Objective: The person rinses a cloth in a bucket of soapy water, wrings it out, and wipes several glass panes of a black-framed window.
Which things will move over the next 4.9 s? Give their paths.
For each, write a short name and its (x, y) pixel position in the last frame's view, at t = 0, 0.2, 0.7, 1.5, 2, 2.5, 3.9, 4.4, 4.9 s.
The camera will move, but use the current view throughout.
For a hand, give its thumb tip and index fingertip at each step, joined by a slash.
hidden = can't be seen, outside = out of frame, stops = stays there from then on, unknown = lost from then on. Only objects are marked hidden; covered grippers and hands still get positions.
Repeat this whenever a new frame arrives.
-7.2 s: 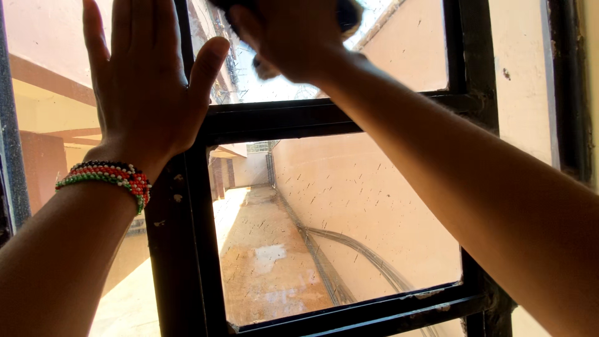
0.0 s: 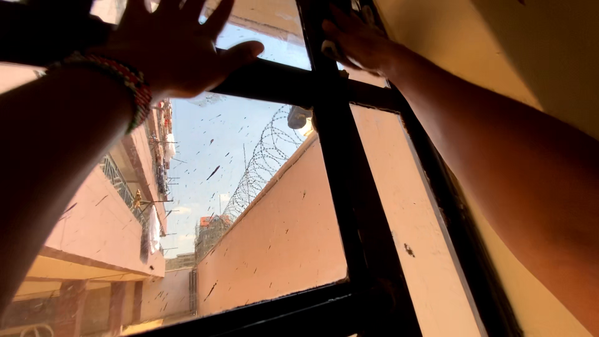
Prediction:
dark cleaning cloth with pale trim: (348, 37) (359, 37) (390, 65) (404, 128) (415, 202) (359, 229) (50, 215) outside outside
left hand: (255, 57)/outside (268, 67)/(244, 12) (266, 137)/(251, 67) (132, 308)/(91, 187) outside/(99, 238) (101, 291)/(58, 192) outside outside (53, 228)/(7, 150)
right hand: (329, 31)/(336, 7) (344, 41)/(347, 16) (385, 75)/(382, 44) (390, 153)/(395, 119) (416, 242)/(406, 191) (345, 242)/(352, 196) (16, 302)/outside outside (95, 106)/(98, 51)

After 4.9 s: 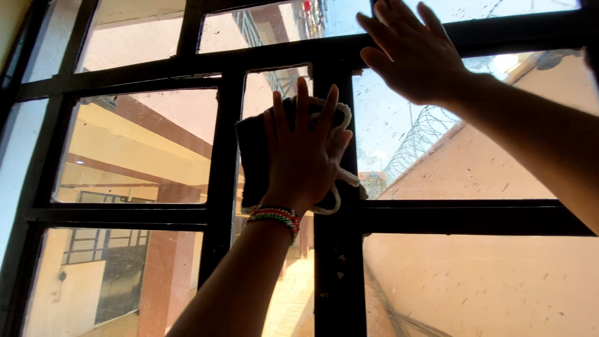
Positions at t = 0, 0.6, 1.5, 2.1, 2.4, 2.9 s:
dark cleaning cloth with pale trim: (285, 157) (243, 156) (231, 121) (263, 78) (254, 71) (270, 82)
left hand: (350, 135)/(332, 89) (297, 127)/(280, 85) (243, 71)/(220, 49) (297, 31)/(279, 35) (291, 74)/(290, 37) (296, 37)/(293, 18)
right hand: (367, 56)/(365, 18) (372, 56)/(373, 12) (367, 67)/(375, 14) (353, 73)/(365, 18) stops

